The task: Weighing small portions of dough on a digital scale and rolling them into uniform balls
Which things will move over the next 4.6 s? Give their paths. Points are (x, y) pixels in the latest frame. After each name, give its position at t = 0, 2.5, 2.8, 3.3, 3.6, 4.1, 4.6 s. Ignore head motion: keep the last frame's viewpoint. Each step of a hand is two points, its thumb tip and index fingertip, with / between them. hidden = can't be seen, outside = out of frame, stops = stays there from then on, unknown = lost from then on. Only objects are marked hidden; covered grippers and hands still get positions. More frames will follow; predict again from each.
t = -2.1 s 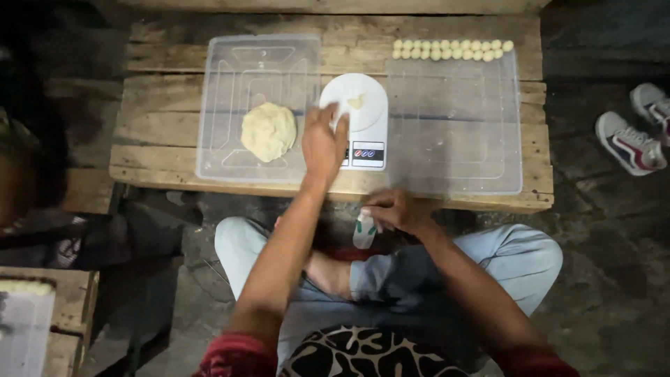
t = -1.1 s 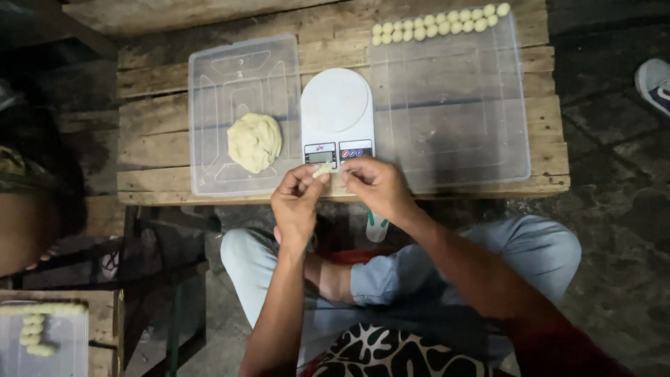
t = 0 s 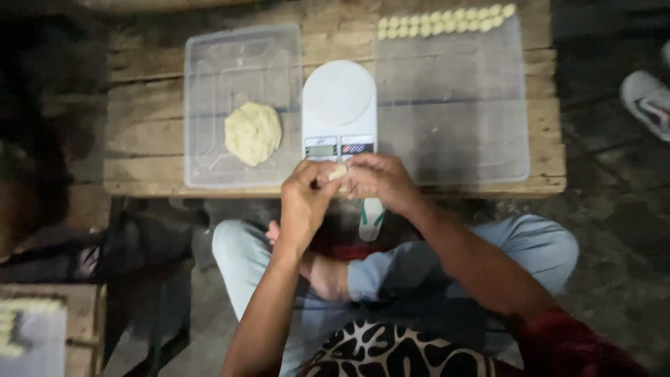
small dough portion: (337, 172) (362, 188) (350, 170) (400, 118) (511, 46) (503, 34) (503, 34)
left hand: (349, 181)/(339, 167) (350, 172)/(366, 159) (325, 147)/(363, 137) (337, 185)/(353, 172) (386, 268)/(388, 250) stops
right hand: (357, 170)/(351, 165) (367, 154)/(349, 118) (354, 175)/(356, 139) (404, 124)/(405, 111) (511, 51)/(516, 38) (524, 50)/(525, 31) (521, 71)/(540, 37)

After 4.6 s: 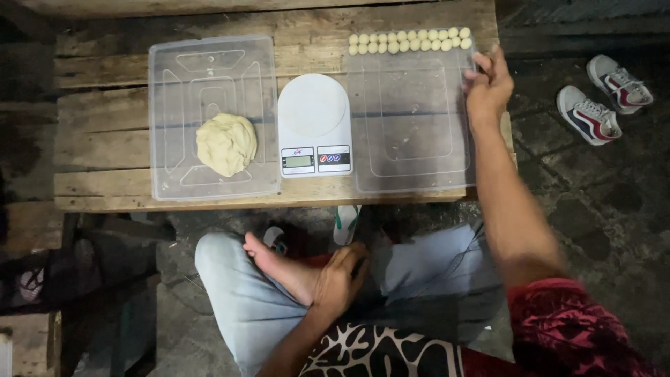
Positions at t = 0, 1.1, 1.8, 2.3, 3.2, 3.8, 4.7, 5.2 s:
small dough portion: hidden hidden hidden (216, 180) (233, 179) (318, 111) stops
left hand: (364, 267)/(363, 252) (240, 183)/(210, 177) (234, 178)/(216, 170) (228, 180)/(219, 174) (233, 183)/(228, 173) (313, 115)/(312, 110) (231, 174)/(221, 171) (217, 186)/(209, 186)
right hand: (481, 79)/(496, 48) (353, 236)/(349, 224) (347, 240)/(348, 229) (346, 234)/(345, 223) stops

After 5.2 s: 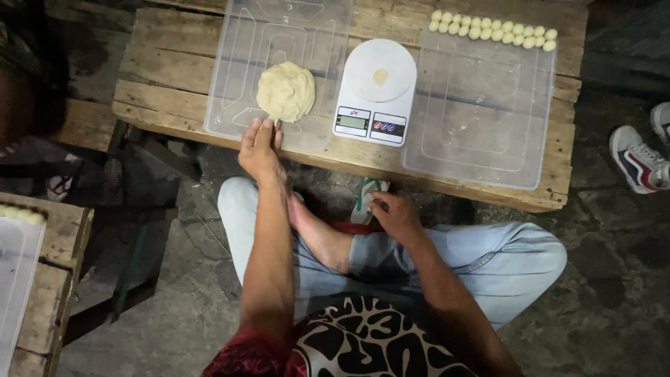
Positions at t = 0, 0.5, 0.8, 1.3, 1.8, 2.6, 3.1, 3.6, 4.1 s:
small dough portion: (380, 76) (380, 76) (380, 76) (380, 76) (380, 76) (380, 117) (372, 171) stops
left hand: (267, 122)/(258, 121) (312, 102)/(300, 93) (386, 74)/(382, 67) (372, 143)/(364, 143) (374, 209)/(372, 207) (357, 176)/(358, 172) (375, 181)/(370, 166) (377, 188)/(375, 172) (372, 179)/(367, 169)
right hand: (372, 205)/(373, 194) (370, 206)/(370, 194) (376, 206)/(374, 195) (375, 203)/(374, 194) (388, 127)/(394, 121) (391, 114)/(387, 118) (388, 174)/(389, 167) (382, 179)/(388, 170) (377, 184)/(380, 170)

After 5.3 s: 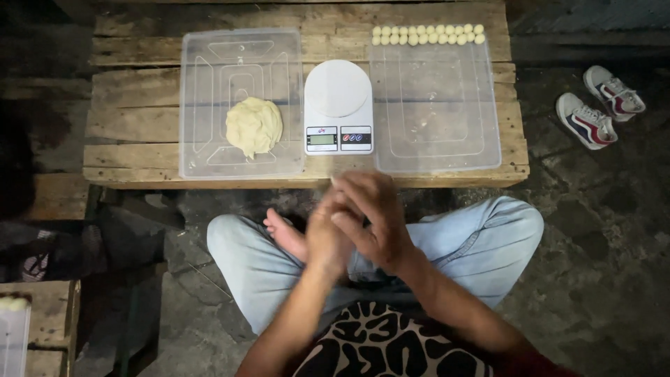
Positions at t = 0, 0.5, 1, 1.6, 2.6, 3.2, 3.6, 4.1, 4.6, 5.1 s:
small dough portion: hidden hidden hidden hidden hidden (365, 100) (371, 55) (371, 52) (367, 55) hidden
left hand: (338, 205)/(340, 185) (285, 206)/(302, 175) (298, 203)/(297, 186) (317, 209)/(340, 213) (344, 192)/(349, 193) (376, 108)/(366, 92) (370, 66)/(367, 48) (368, 61)/(367, 43) (363, 62)/(358, 59) (358, 61)/(363, 54)
right hand: (333, 216)/(331, 179) (320, 244)/(304, 188) (295, 262)/(271, 220) (318, 209)/(298, 166) (342, 183)/(339, 143) (447, 112)/(453, 92) (444, 112)/(450, 97) (441, 112)/(445, 99) stops

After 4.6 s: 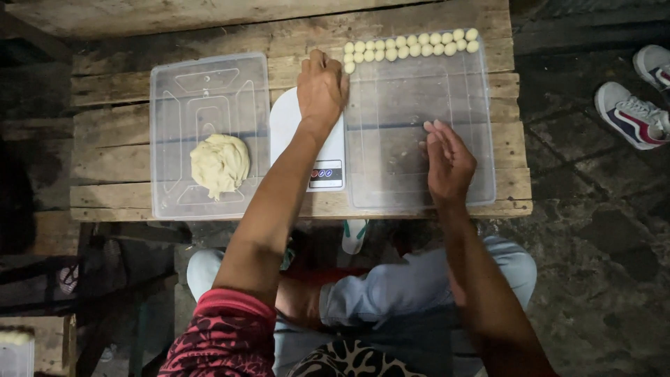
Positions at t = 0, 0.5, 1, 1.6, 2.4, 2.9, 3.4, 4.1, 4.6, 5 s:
small dough portion: hidden hidden hidden hidden hidden hidden hidden (239, 189) (284, 146) (296, 125)
left hand: (344, 75)/(339, 71) (340, 73)/(345, 64) (340, 69)/(346, 59) (340, 83)/(332, 51) (255, 208)/(237, 205) (270, 213)/(246, 200) (276, 215)/(260, 201) (279, 214)/(257, 196) (282, 209)/(257, 197) (280, 208)/(255, 196)
right hand: (432, 142)/(437, 124) (430, 142)/(433, 126) (429, 139)/(432, 126) (433, 138)/(434, 125) (282, 194)/(281, 188) (226, 197)/(224, 171) (230, 187)/(228, 172) (241, 194)/(249, 185) (300, 150)/(296, 142) (306, 130)/(311, 121)

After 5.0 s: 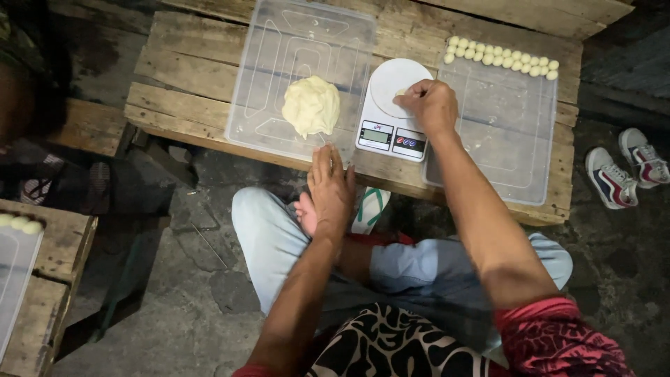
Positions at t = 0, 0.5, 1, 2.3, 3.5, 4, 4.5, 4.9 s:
small dough portion: (399, 95) (394, 91) (394, 91) (387, 79) (395, 88) stops
right hand: (402, 103)/(409, 97) (420, 95)/(415, 93) (393, 100)/(399, 85) (389, 85)/(389, 77) (416, 90)/(415, 87) (399, 83)/(397, 77) (330, 102)/(329, 85) (328, 102)/(328, 88)

